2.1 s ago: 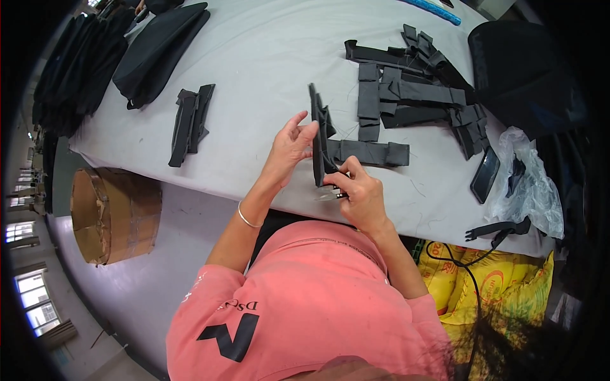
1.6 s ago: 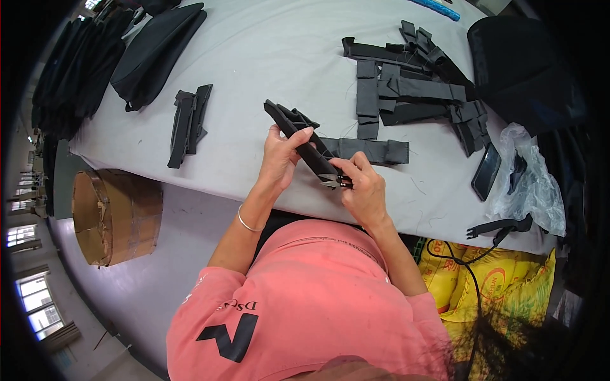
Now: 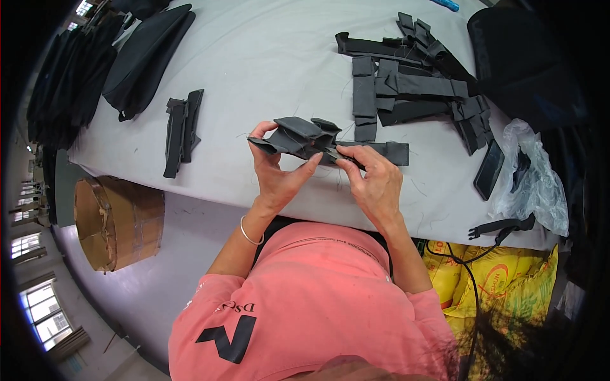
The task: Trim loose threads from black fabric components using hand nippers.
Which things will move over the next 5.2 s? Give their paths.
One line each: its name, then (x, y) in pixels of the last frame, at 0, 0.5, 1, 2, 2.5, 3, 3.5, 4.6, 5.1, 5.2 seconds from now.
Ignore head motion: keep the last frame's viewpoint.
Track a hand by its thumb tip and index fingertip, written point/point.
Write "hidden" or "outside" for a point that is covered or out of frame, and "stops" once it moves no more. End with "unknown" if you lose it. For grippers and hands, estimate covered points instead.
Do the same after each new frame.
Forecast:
black fabric strap with loops: (297, 138) (298, 137) (298, 130) (300, 132) (306, 136) (306, 140) (325, 159) (312, 165) stops
thread nippers with yellow cord: (343, 157) (345, 153) (343, 146) (339, 147) (333, 145) (349, 158) (333, 135) (347, 141) (343, 144) (343, 144)
left hand: (317, 159)/(277, 124) (317, 154)/(279, 119) (317, 147)/(283, 111) (316, 153)/(285, 113) (324, 158)/(295, 118) (301, 130)/(293, 106) (316, 142)/(303, 117) (311, 146)/(307, 119) stops
right hand: (341, 161)/(343, 153) (342, 156)/(342, 149) (342, 151)/(345, 140) (338, 148)/(342, 142) (332, 144)/(338, 144) (348, 155)/(347, 154) (335, 138)/(335, 130) (350, 145)/(350, 138) (346, 147)/(346, 140) (346, 148)/(347, 141)

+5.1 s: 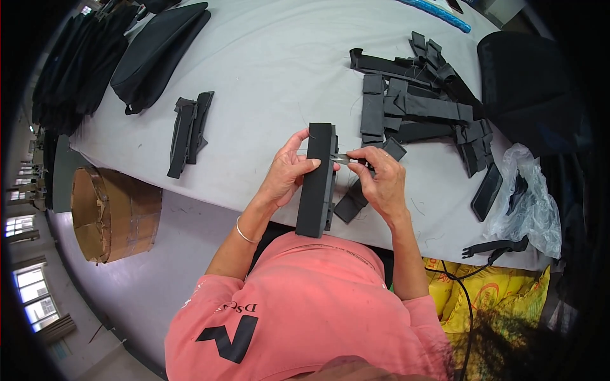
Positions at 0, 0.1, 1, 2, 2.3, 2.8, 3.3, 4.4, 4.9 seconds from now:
black fabric strap with loops: (316, 179) (317, 179) (318, 179) (317, 185) (319, 175) (316, 167) (309, 155) (313, 154) (306, 162)
thread nippers with yellow cord: (350, 160) (350, 160) (352, 160) (353, 145) (347, 158) (374, 151) (339, 173) (351, 161) (366, 160)
left hand: (319, 159)/(314, 131) (319, 158)/(315, 132) (318, 159)/(317, 133) (327, 170)/(332, 156) (322, 178)/(334, 162) (318, 168)/(331, 163) (309, 168)/(324, 165) (308, 165)/(324, 160) (307, 166)/(322, 158)
right hand: (353, 163)/(354, 156) (352, 164)/(354, 157) (352, 166)/(355, 160) (354, 149)/(356, 143) (344, 162)/(347, 154) (361, 149)/(358, 160) (336, 175)/(340, 170) (335, 166)/(333, 175) (345, 162)/(342, 162)

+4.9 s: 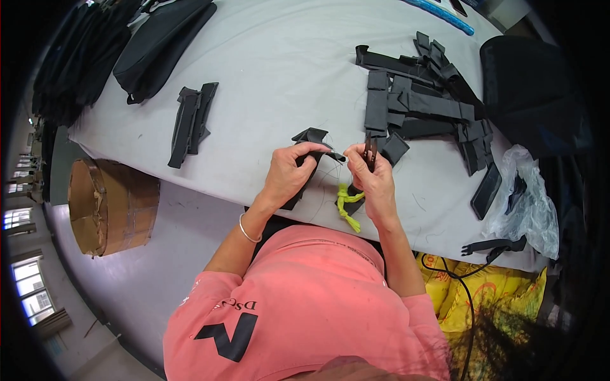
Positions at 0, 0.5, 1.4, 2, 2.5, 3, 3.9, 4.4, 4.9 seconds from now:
black fabric strap with loops: (309, 154) (310, 144) (310, 147) (307, 144) (297, 166) (291, 173) (314, 179) stops
thread nippers with yellow cord: (370, 153) (352, 173) (349, 166) (358, 172) (348, 167) (336, 173) (350, 186) (333, 196) (347, 179)
left hand: (310, 158)/(325, 151) (306, 158)/(320, 153) (309, 162)/(325, 155) (301, 156)/(318, 152) (305, 169)/(309, 168) (307, 177)/(301, 179) (321, 161)/(332, 151) (315, 180)/(314, 143) (317, 184)/(322, 162)
right hand: (349, 155)/(346, 155) (341, 174)/(340, 164) (336, 169)/(340, 161) (340, 178)/(341, 165) (352, 173)/(350, 160) (345, 179)/(341, 167) (351, 178)/(346, 169) (321, 204)/(319, 185) (338, 182)/(338, 167)

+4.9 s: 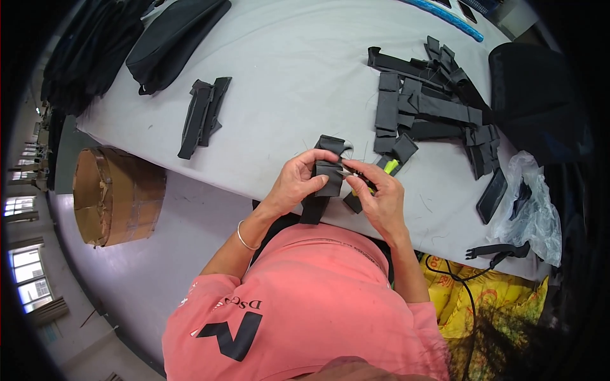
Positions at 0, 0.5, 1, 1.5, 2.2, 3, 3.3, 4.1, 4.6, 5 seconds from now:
black fabric strap with loops: (325, 178) (329, 175) (329, 176) (321, 177) (323, 175) (322, 176) (323, 176) (322, 173) (337, 157) (340, 163)
thread nippers with yellow cord: (356, 176) (350, 178) (349, 176) (357, 175) (357, 173) (356, 174) (355, 175) (356, 165) (406, 158) (383, 168)
left hand: (327, 180)/(333, 159) (330, 182)/(338, 146) (328, 185)/(337, 151) (325, 167)/(331, 156) (330, 175)/(336, 152) (329, 176)/(335, 154) (327, 176)/(335, 154) (328, 178)/(335, 161) (351, 188)/(343, 149) (341, 155)/(343, 156)
right hand: (347, 178)/(348, 164) (343, 174)/(343, 169) (344, 172)/(344, 170) (354, 177)/(354, 171) (353, 173)/(353, 170) (351, 175)/(351, 170) (351, 175)/(350, 172) (346, 172)/(354, 156) (383, 152)/(390, 153) (367, 164)/(363, 152)

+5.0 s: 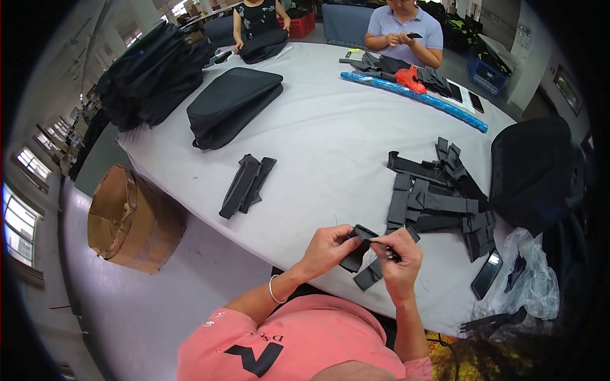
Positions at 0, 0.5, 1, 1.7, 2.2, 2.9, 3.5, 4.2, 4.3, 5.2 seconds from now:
black fabric strap with loops: (356, 246) (352, 247) (350, 253) (348, 257) (347, 259) (345, 263) (346, 261) (347, 240) (346, 240) (350, 237)
thread nippers with yellow cord: (389, 251) (369, 254) (372, 248) (380, 251) (385, 244) (370, 250) (369, 248) (382, 239) (377, 238) (395, 238)
left hand: (358, 240)/(359, 241) (351, 233)/(359, 235) (349, 242)/(356, 239) (345, 240)/(354, 239) (351, 242)/(354, 248) (352, 246)/(353, 255) (352, 244)/(354, 253) (345, 222)/(347, 233) (345, 222)/(347, 233) (345, 249)/(347, 237)
right hand: (377, 247)/(375, 237) (368, 252)/(358, 239) (364, 246)/(367, 237) (363, 242)/(365, 243) (378, 250)/(383, 236) (371, 255)/(372, 245) (371, 252)/(371, 243) (377, 240)/(379, 231) (374, 241)/(376, 232) (386, 242)/(390, 230)

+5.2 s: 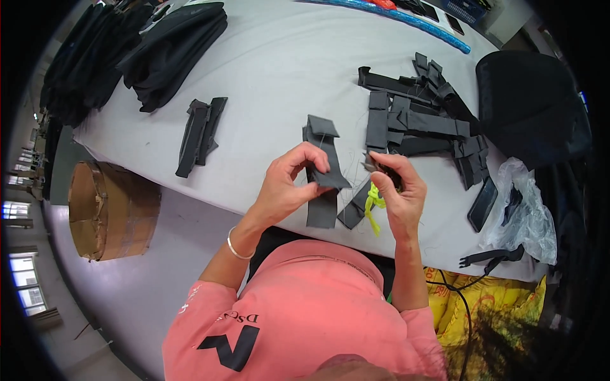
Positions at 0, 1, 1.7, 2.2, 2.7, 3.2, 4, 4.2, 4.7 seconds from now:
black fabric strap with loops: (323, 171) (320, 164) (321, 166) (326, 163) (331, 157) (329, 151) (328, 150) (334, 150) (362, 145)
thread nippers with yellow cord: (379, 169) (342, 192) (365, 181) (361, 188) (364, 180) (359, 178) (369, 178) (375, 181) (369, 206)
left hand: (320, 187)/(320, 173) (304, 185)/(310, 179) (310, 186)/(310, 181) (323, 184)/(318, 169) (328, 187)/(330, 171) (333, 177)/(329, 166) (335, 167)/(325, 171) (342, 163)/(335, 165) (363, 152)/(361, 153)
right hand: (369, 174)/(372, 158) (341, 195)/(343, 186) (348, 186)/(350, 168) (339, 187)/(333, 182) (343, 182)/(338, 178) (342, 176)/(343, 161) (355, 173)/(353, 180) (359, 173)/(357, 178) (362, 210)/(356, 200)

